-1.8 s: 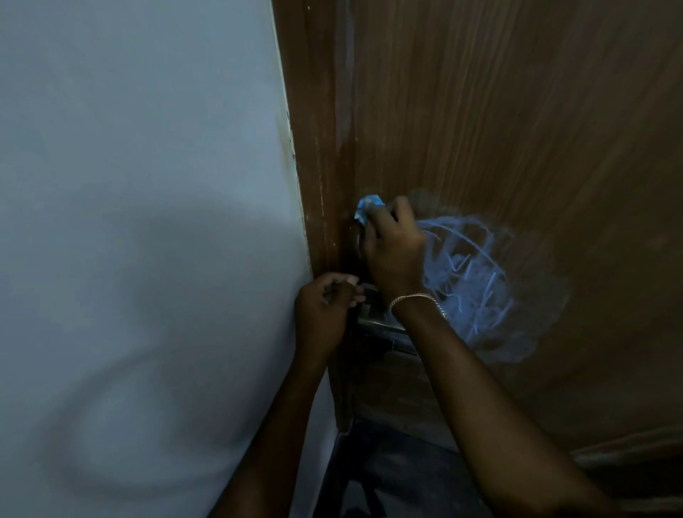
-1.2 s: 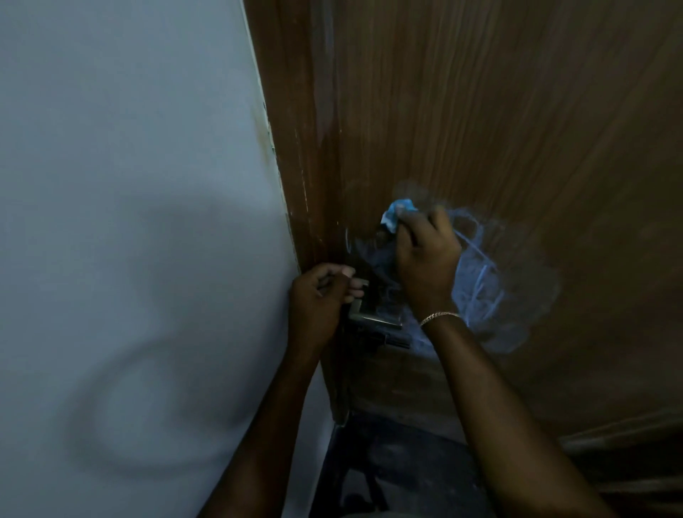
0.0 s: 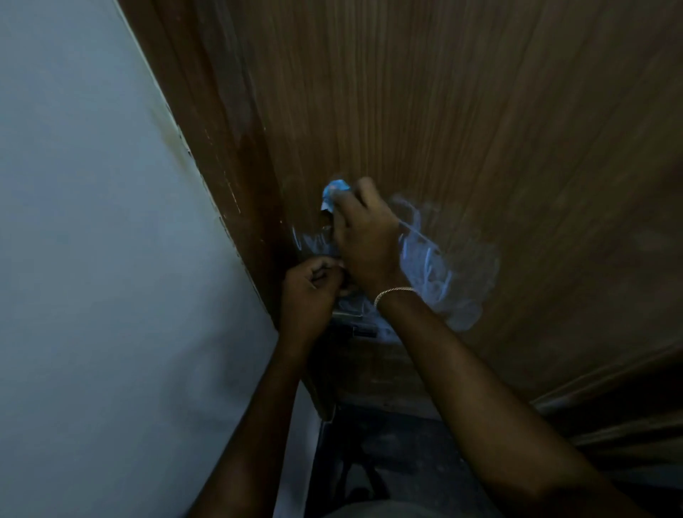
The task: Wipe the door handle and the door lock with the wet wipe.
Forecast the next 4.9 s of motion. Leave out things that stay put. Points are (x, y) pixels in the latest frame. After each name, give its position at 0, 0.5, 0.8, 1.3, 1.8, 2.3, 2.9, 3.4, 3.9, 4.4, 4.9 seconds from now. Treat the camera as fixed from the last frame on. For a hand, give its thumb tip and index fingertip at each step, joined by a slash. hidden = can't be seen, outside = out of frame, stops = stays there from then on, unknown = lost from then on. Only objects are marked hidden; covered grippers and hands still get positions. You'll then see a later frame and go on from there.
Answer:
crumpled blue wet wipe: (334, 193) (392, 225) (402, 225) (464, 231) (418, 231) (441, 260) (427, 237) (449, 260) (460, 243) (427, 260) (436, 256)
left hand: (339, 266)/(349, 272) (348, 262)/(358, 264) (352, 265)/(360, 268) (356, 269)/(363, 273) (346, 272)/(353, 275) (341, 271)/(348, 273) (353, 270)/(358, 273) (362, 275)/(366, 276) (367, 275)/(361, 255) (371, 273)/(353, 245) (358, 273)/(347, 248)
right hand: (341, 202)/(338, 194) (402, 229)/(397, 225) (413, 228)/(408, 228) (478, 240)/(470, 230) (420, 241)/(419, 231) (448, 267)/(442, 261) (431, 245)/(428, 239) (454, 265)/(452, 259) (464, 249)/(463, 240) (429, 269)/(428, 260) (441, 263)/(438, 257)

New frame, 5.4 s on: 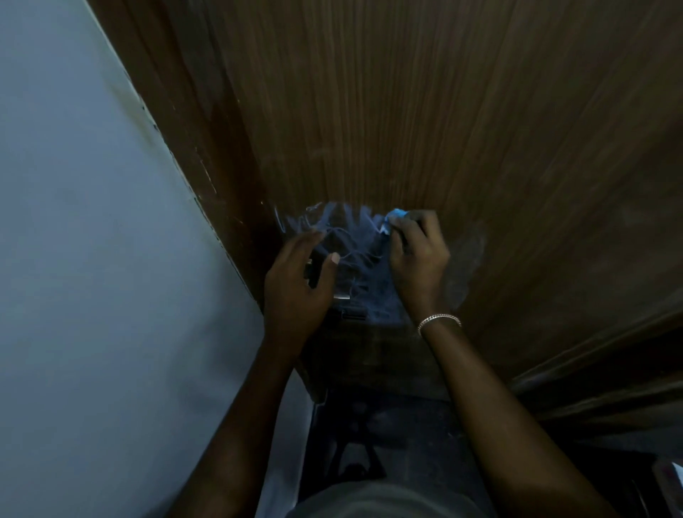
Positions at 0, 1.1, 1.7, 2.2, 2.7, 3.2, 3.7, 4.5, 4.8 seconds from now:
crumpled blue wet wipe: (393, 219) (360, 210) (360, 223) (336, 200) (317, 219) (317, 228) (308, 219) (289, 233) (299, 210)
left hand: (333, 254)/(322, 231) (319, 252)/(311, 231) (308, 252)/(300, 232) (304, 254)/(296, 233) (306, 251)/(298, 232) (295, 254)/(290, 235) (270, 252)/(271, 243) (260, 254)/(264, 246) (261, 255)/(266, 250)
right hand: (397, 224)/(394, 221) (361, 222)/(359, 216) (361, 234)/(359, 228) (336, 215)/(336, 208) (317, 240)/(317, 227) (316, 247)/(316, 236) (306, 234)/(307, 226) (290, 255)/(287, 236) (299, 231)/(298, 218)

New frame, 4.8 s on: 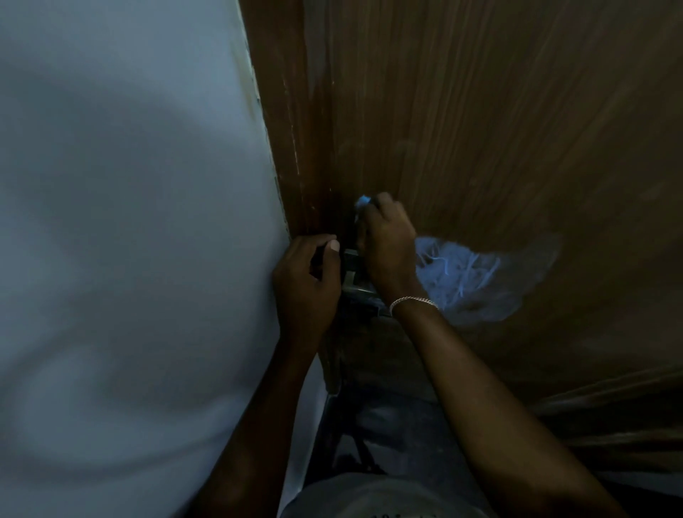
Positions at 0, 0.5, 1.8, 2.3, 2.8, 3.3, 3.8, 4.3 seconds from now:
crumpled blue wet wipe: (363, 202) (367, 232) (405, 240) (441, 236) (430, 232) (424, 251) (424, 246) (439, 251)
left hand: (327, 243)/(331, 238) (332, 241)/(336, 235) (340, 236)/(346, 233) (348, 237)/(354, 235) (359, 240)/(365, 239) (360, 242)/(367, 242) (353, 242)/(360, 241) (363, 240)/(369, 240)
right hand: (360, 223)/(361, 209) (368, 253)/(368, 235) (408, 255)/(408, 242) (442, 246)/(441, 238) (430, 241)/(428, 234) (429, 257)/(428, 252) (427, 252)/(425, 249) (447, 260)/(443, 247)

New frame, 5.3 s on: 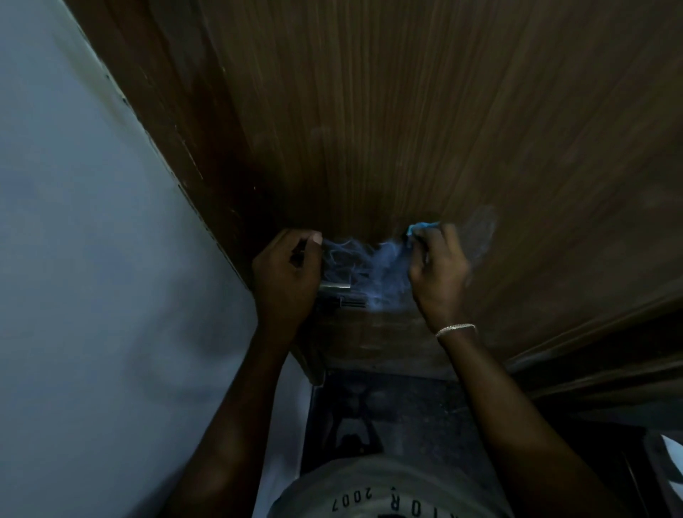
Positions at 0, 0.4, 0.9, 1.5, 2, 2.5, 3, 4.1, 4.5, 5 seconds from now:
crumpled blue wet wipe: (420, 229) (440, 229) (438, 249) (429, 238) (418, 258) (408, 237) (385, 252) (362, 248) (354, 250) (350, 238)
left hand: (312, 236)/(317, 236) (317, 236)/(322, 239) (333, 241)/(338, 242) (329, 247)/(335, 247) (322, 250)/(328, 252) (310, 252)/(315, 252) (303, 251)/(311, 251) (293, 243)/(300, 240) (276, 240)/(283, 238) (274, 241)/(280, 238)
right hand: (417, 236)/(415, 232) (435, 242)/(430, 235) (434, 264)/(432, 252) (422, 255)/(421, 244) (415, 273)/(412, 261) (404, 250)/(400, 242) (387, 268)/(379, 256) (360, 267)/(356, 256) (352, 270)/(349, 261) (346, 260)/(344, 245)

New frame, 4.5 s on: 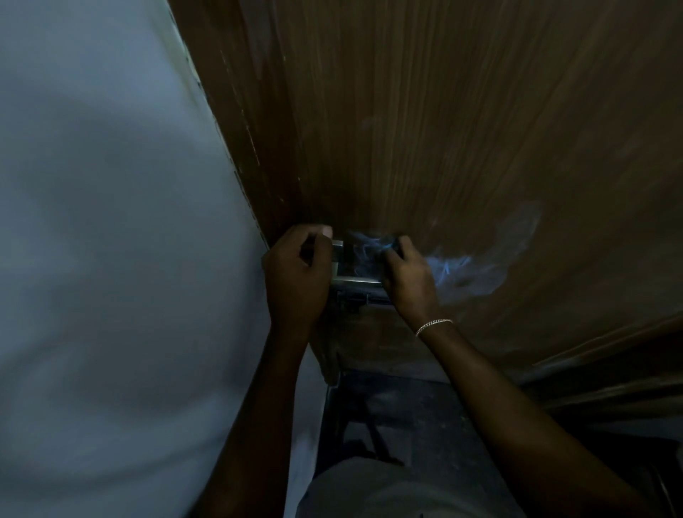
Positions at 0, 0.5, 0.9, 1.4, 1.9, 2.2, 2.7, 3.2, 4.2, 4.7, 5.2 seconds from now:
crumpled blue wet wipe: (390, 246) (386, 233) (371, 235) (354, 230) (369, 237) (388, 229) (388, 232) (370, 240) (366, 243) (438, 256) (449, 252)
left hand: (322, 231)/(328, 229) (319, 232)/(325, 229) (313, 232)/(319, 229) (314, 232)/(320, 230) (313, 234)/(319, 230) (318, 237)/(325, 233) (320, 238)/(327, 236) (318, 238)/(325, 237) (311, 240)/(319, 238) (322, 237)/(328, 235) (336, 247)/(344, 250)
right hand: (386, 266)/(384, 256) (382, 256)/(380, 240) (366, 254)/(365, 243) (348, 255)/(349, 237) (370, 252)/(368, 241) (389, 242)/(386, 235) (385, 249)/(382, 238) (367, 260)/(364, 248) (367, 266)/(363, 247) (437, 265)/(435, 258) (448, 270)/(442, 258)

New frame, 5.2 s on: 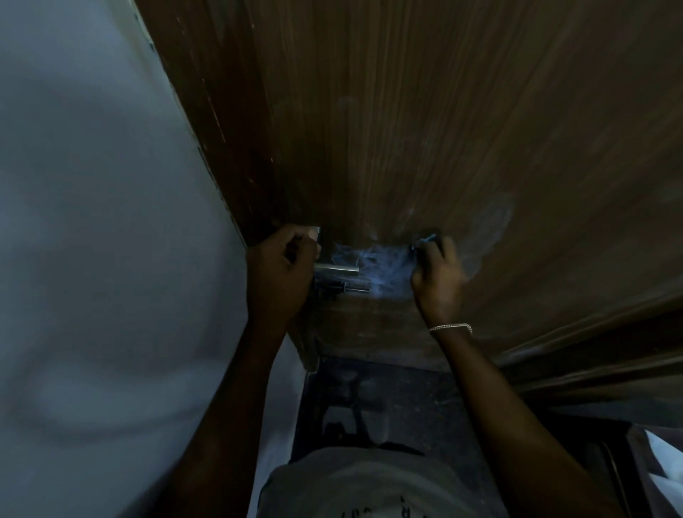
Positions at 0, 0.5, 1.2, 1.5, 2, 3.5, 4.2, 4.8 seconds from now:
crumpled blue wet wipe: (425, 241) (432, 265) (426, 253) (421, 255) (407, 248) (400, 232) (407, 218) (367, 232)
left hand: (309, 232)/(316, 236) (309, 240)/(316, 241) (314, 244)/(323, 245) (310, 247)/(316, 249) (315, 246)/(322, 246) (313, 246)/(322, 248) (309, 250)/(315, 250) (291, 265)/(299, 262)
right hand: (424, 259)/(418, 246) (436, 277)/(434, 266) (425, 258)/(434, 244) (427, 256)/(429, 257) (414, 260)/(408, 253) (407, 242)/(406, 240) (418, 223)/(417, 218) (377, 245)/(373, 236)

